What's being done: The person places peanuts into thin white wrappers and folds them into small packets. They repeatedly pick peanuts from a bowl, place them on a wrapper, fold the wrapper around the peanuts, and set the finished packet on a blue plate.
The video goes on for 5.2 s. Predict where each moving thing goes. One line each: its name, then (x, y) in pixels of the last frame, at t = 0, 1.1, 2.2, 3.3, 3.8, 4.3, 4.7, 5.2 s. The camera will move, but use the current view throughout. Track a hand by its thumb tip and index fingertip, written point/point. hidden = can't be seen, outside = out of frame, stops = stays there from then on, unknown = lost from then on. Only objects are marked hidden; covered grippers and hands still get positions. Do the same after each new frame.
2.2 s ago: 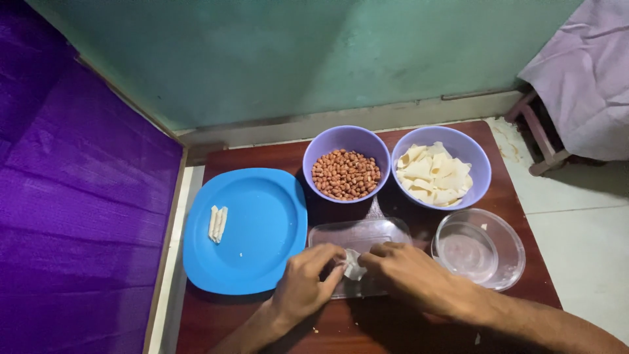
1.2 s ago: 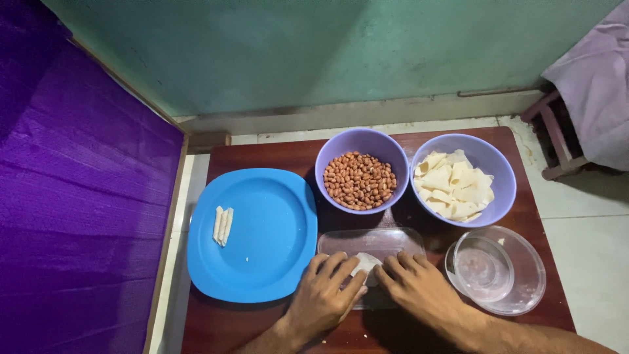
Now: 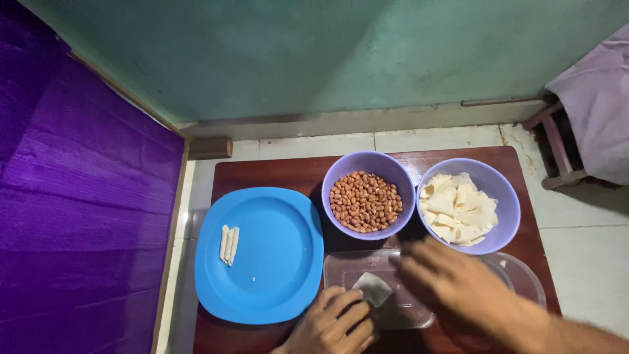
left hand: (376, 325)/(365, 324) (357, 227)/(355, 171) (351, 200)/(354, 188) (353, 216)/(357, 181) (353, 204)/(352, 182) (351, 204)/(355, 179) (347, 195)/(357, 179) (347, 207)/(354, 182)
right hand: (419, 282)/(397, 259) (376, 194)/(365, 183) (375, 198)/(370, 182) (362, 220)/(357, 182) (371, 207)/(365, 181) (376, 203)/(370, 190) (394, 185)/(377, 184) (385, 212)/(374, 185)

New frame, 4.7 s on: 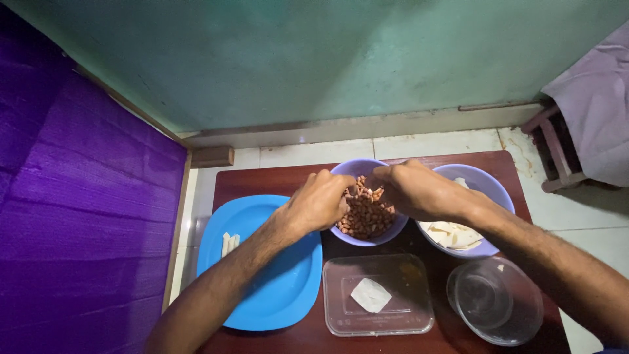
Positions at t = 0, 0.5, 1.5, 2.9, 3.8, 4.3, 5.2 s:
pinch of peanuts: hidden hidden hidden hidden (360, 193) (361, 186) (378, 214)
left hand: (343, 202)/(353, 187) (344, 213)/(351, 190) (345, 211)/(349, 181) (342, 208)/(341, 200) (348, 208)/(351, 199) (350, 211)/(346, 187) (361, 248)/(357, 240)
right hand: (389, 192)/(372, 191) (382, 218)/(371, 192) (367, 201)/(356, 188) (371, 191)/(360, 191) (375, 190)/(359, 189) (365, 186)/(359, 182) (387, 223)/(375, 213)

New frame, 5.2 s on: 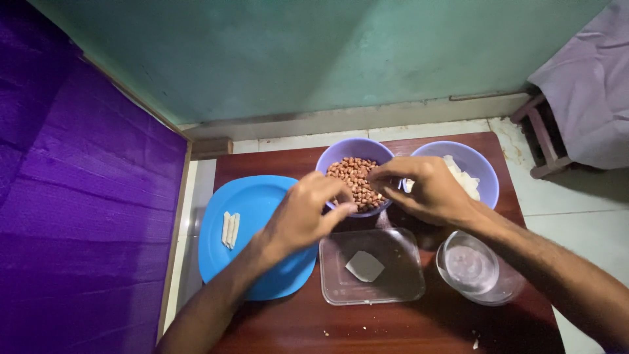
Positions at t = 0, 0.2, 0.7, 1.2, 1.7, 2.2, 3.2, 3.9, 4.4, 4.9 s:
pinch of peanuts: (370, 179) (383, 200) hidden hidden hidden hidden hidden hidden hidden hidden
left hand: (355, 209)/(350, 202) (362, 261)/(358, 253) (364, 289)/(362, 278) (365, 285)/(363, 282) (365, 285)/(363, 283) (368, 284)/(364, 285) (368, 284)/(366, 282) stops
right hand: (378, 187)/(367, 177) (398, 210)/(382, 199) (400, 287)/(394, 276) (383, 286)/(373, 276) (377, 286)/(370, 278) (378, 284)/(372, 281) (379, 283)/(374, 278) stops

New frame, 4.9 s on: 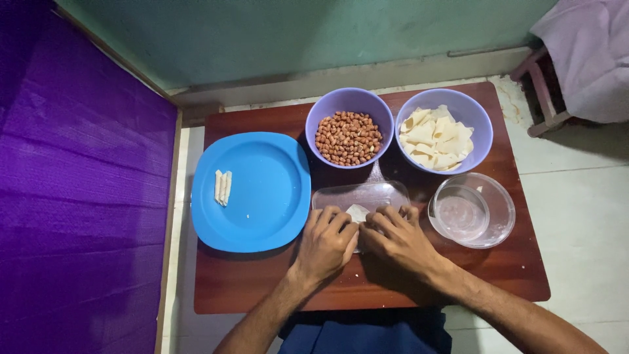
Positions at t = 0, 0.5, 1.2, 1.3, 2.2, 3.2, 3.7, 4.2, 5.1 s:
right hand: (368, 235)/(367, 234) (368, 231)/(366, 232) (369, 229)/(364, 225) (368, 230)/(364, 224) (368, 228)/(361, 222) (368, 235)/(368, 229) (369, 237)/(368, 227) (368, 236)/(366, 231) (368, 239)/(364, 232)

